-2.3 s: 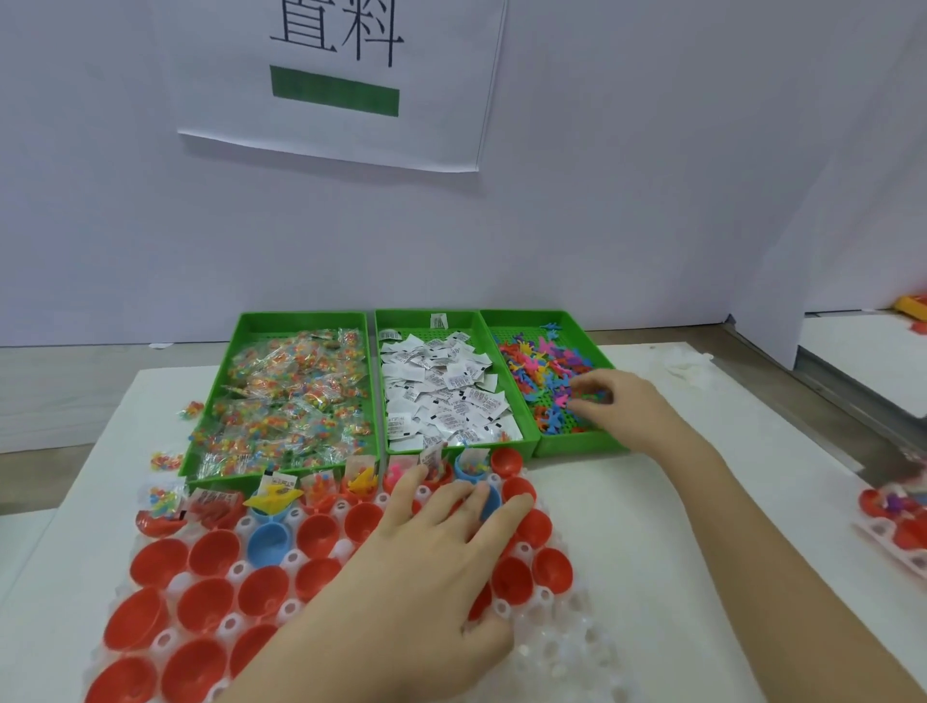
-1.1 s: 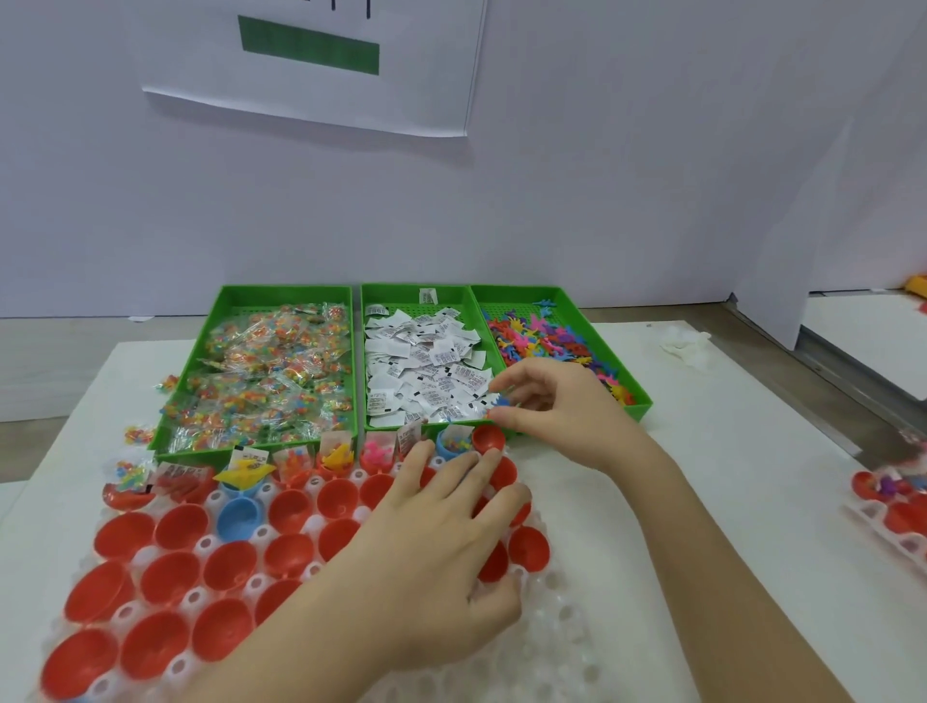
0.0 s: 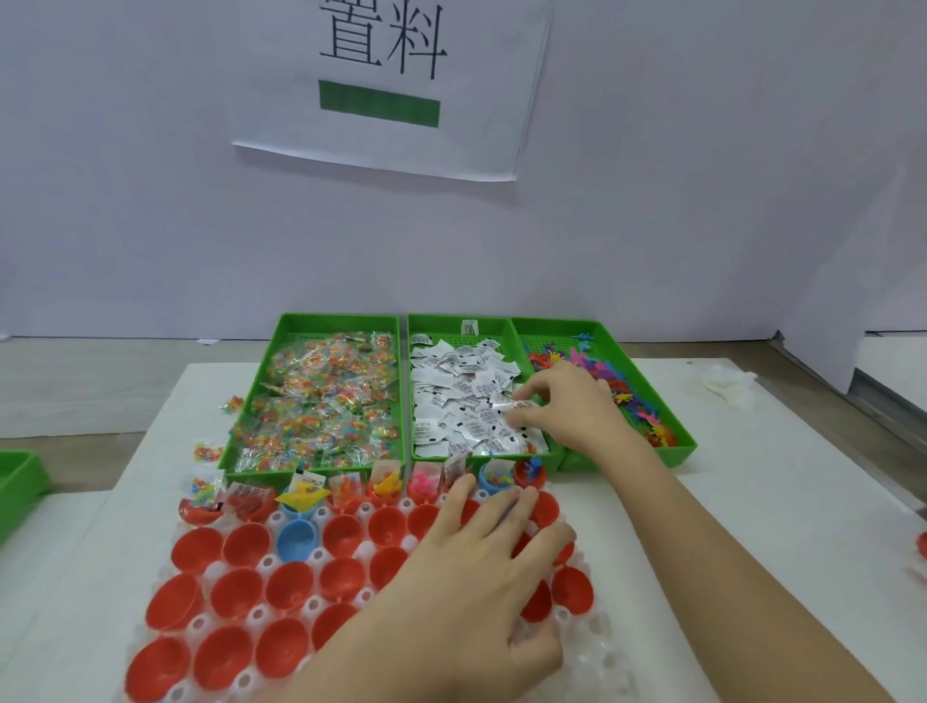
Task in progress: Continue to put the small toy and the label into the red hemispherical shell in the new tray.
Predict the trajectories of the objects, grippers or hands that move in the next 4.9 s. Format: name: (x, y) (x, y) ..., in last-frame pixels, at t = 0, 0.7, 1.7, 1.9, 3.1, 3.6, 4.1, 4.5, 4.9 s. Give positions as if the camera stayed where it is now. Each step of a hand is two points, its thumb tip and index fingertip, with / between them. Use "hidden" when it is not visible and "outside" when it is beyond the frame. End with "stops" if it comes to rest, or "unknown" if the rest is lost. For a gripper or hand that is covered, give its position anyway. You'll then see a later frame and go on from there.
white paper label: (510, 407) (539, 464) (525, 470) (526, 468) hidden hidden hidden hidden hidden
clear packet of colorful beads: hidden hidden hidden hidden (355, 392) (527, 444) (524, 453) (524, 451) (528, 468)
right hand: (498, 411)/(508, 396) (540, 471)/(542, 442) (524, 474)/(505, 441) (531, 477)/(507, 444) (361, 393)/(358, 386) (540, 444)/(529, 440) (542, 448)/(528, 446) (534, 451)/(517, 444) (545, 456)/(527, 466)

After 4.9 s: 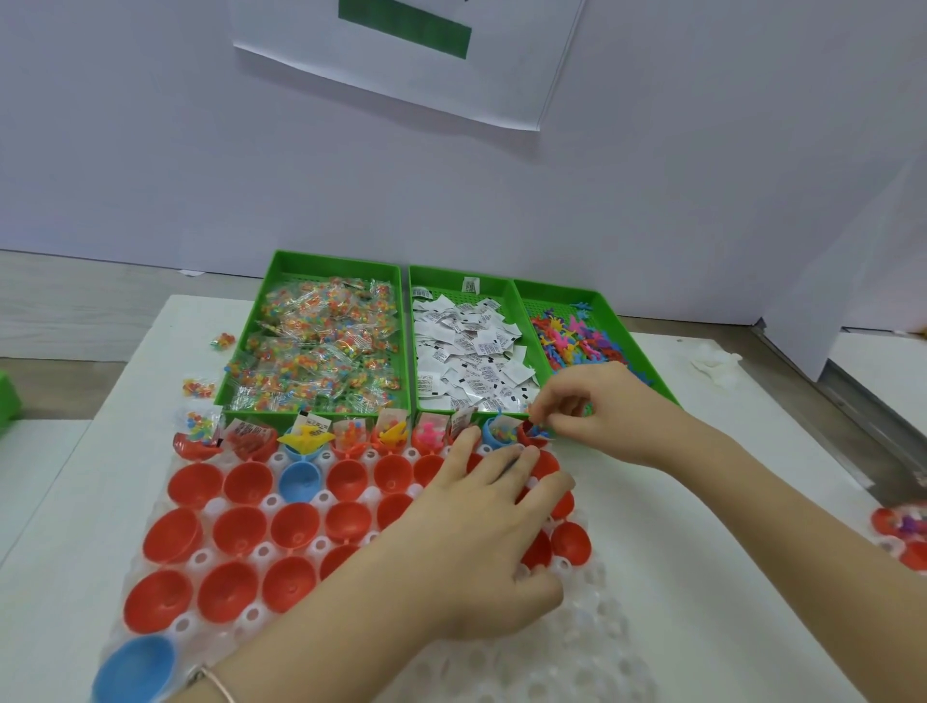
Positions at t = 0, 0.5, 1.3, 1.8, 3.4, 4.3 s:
small pink plastic toy: hidden hidden hidden (596, 320) (187, 526) (187, 526)
white paper label: hidden hidden hidden hidden (500, 356) (298, 420)
left hand: (559, 553)/(581, 454) (562, 561)/(595, 462) (455, 521)/(483, 459) (142, 529)/(128, 485) (172, 558)/(172, 519) (161, 559)/(171, 510)
right hand: (548, 417)/(530, 424) (526, 408)/(523, 386) (591, 382)/(585, 379) (601, 313)/(608, 302) (496, 362)/(499, 348) (312, 427)/(298, 430)

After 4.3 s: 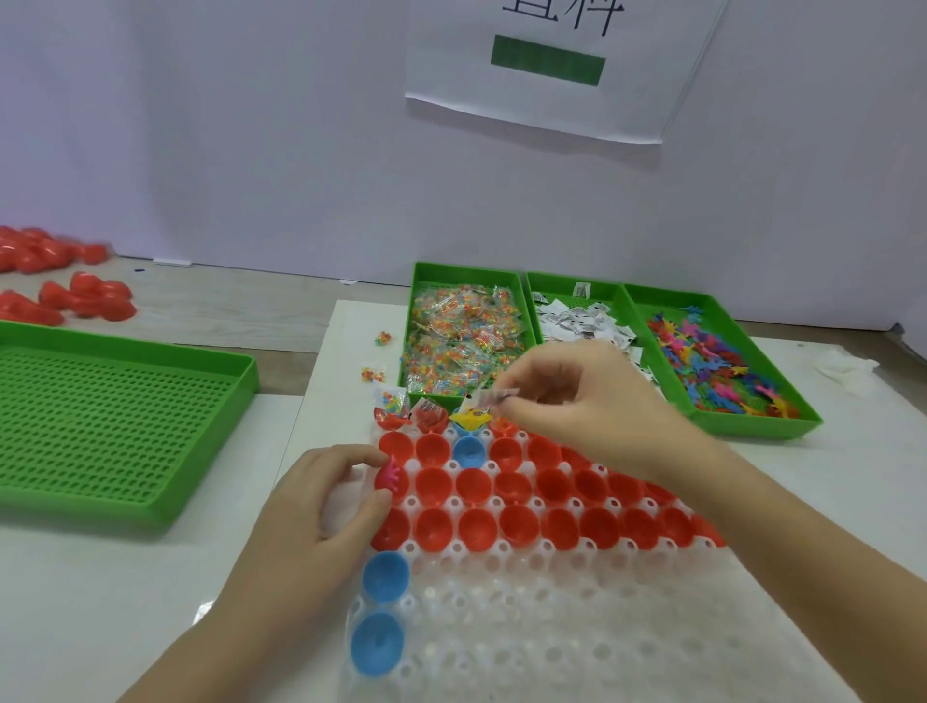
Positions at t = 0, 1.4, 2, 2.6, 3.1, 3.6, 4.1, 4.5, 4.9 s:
white paper label: (495, 396) (398, 465) (412, 468) (412, 468) (412, 468) (412, 468) (408, 450) (402, 455) (392, 461)
clear packet of colorful beads: hidden hidden (461, 378) (381, 473) (391, 483) stops
right hand: (498, 404)/(490, 405) (401, 469)/(382, 416) (455, 383)/(463, 376) (390, 463)/(381, 460) (390, 473)/(386, 473) (414, 436)/(409, 419) (400, 452)/(415, 460) (390, 450)/(398, 456) (380, 447)/(398, 449)

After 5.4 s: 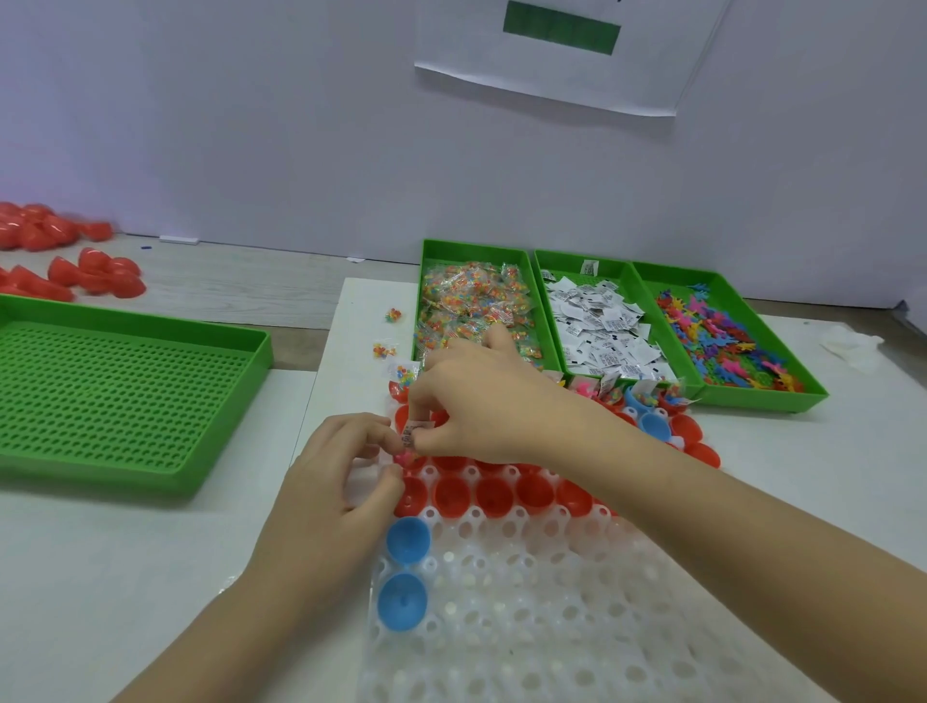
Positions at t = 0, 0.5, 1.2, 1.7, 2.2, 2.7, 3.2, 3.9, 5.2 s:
small red plastic toy: hidden hidden hidden (700, 361) (736, 332) (565, 343) (445, 450) stops
left hand: (394, 476)/(407, 459) (404, 456)/(399, 423) (404, 461)/(404, 412) (430, 491)/(444, 414) (439, 550)/(468, 478) (439, 545)/(463, 482) (432, 550)/(461, 480) (429, 555)/(462, 481) (435, 550)/(457, 479)
right hand: (396, 420)/(416, 423) (406, 397)/(408, 379) (724, 347)/(721, 341) (690, 365)/(707, 361) (739, 330)/(741, 317) (565, 353)/(548, 321) (446, 449)/(433, 434) (598, 282)/(587, 275) (443, 445)/(447, 427)

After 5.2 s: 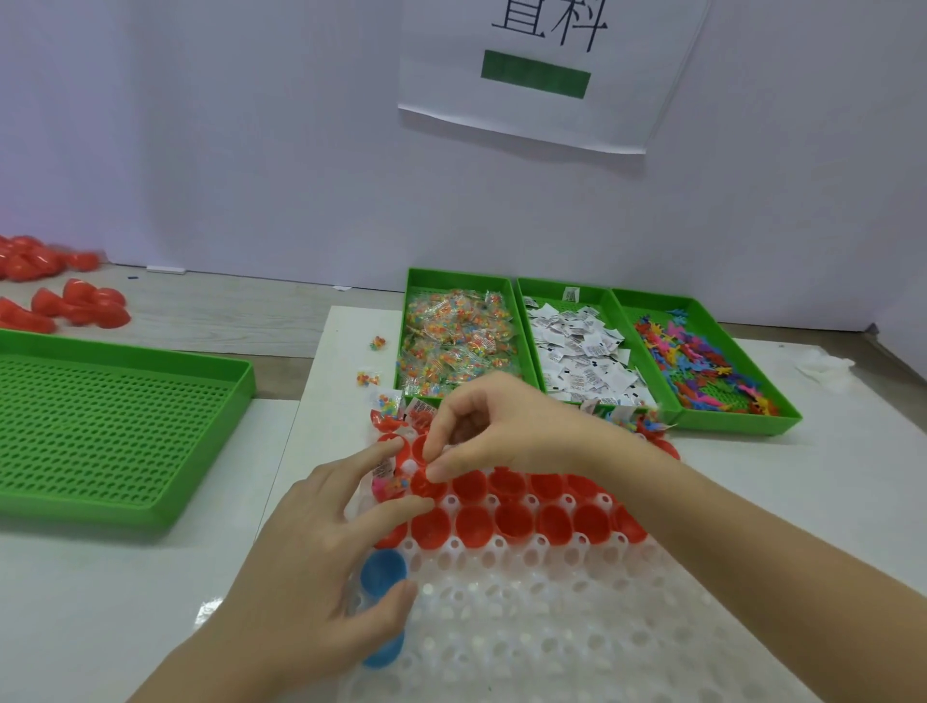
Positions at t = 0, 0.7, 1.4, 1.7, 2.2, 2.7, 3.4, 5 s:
clear packet of colorful beads: hidden hidden hidden (464, 374) (496, 339) (432, 468) (425, 486) (428, 484)
right hand: (422, 475)/(424, 457) (424, 456)/(417, 444) (466, 345)/(462, 342) (460, 379)/(464, 370) (508, 338)/(501, 339) (441, 460)/(420, 453) (444, 465)/(419, 467) (673, 373)/(677, 354)

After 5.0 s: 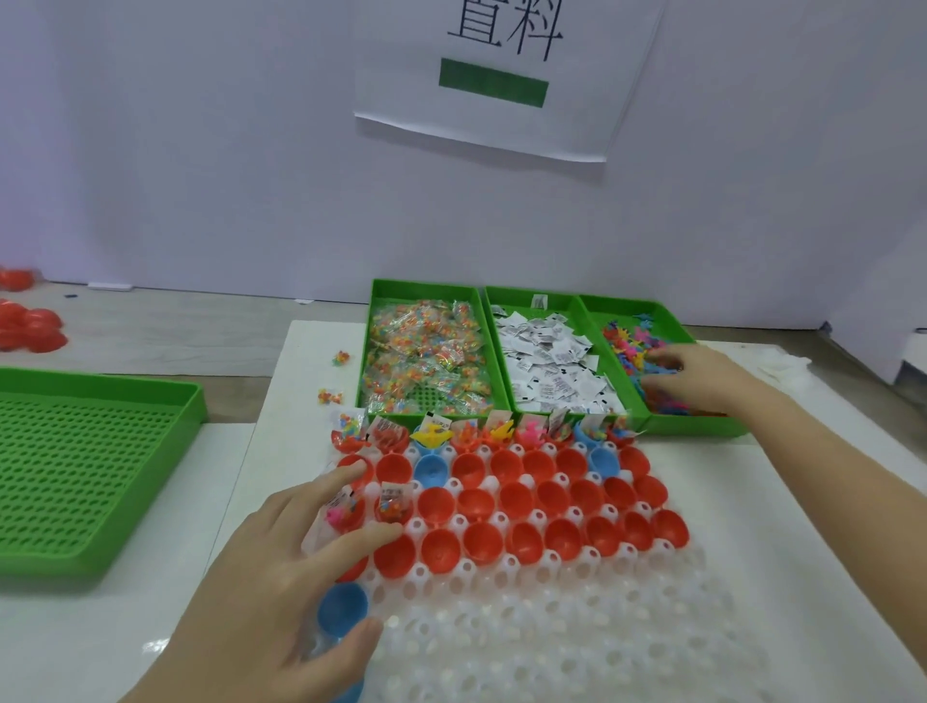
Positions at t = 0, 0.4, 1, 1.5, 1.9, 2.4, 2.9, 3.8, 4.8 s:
small red plastic toy: hidden (645, 383) (558, 399) (435, 481) (435, 495) stops
white paper label: hidden hidden hidden hidden hidden hidden (547, 385) (492, 435) (435, 501)
left hand: (381, 617)/(400, 522) (383, 616)/(393, 525) (458, 677)/(435, 572) (455, 673)/(422, 569) outside/(425, 569) (454, 683)/(421, 576) (456, 680)/(423, 575) outside/(461, 550) outside/(459, 558)
right hand: (641, 378)/(645, 359) (644, 379)/(645, 379) (556, 386)/(557, 369) (433, 474)/(423, 468) (429, 483)/(411, 483) (541, 368)/(530, 354) (545, 393)/(543, 374) (493, 422)/(496, 418) (430, 502)/(423, 491)

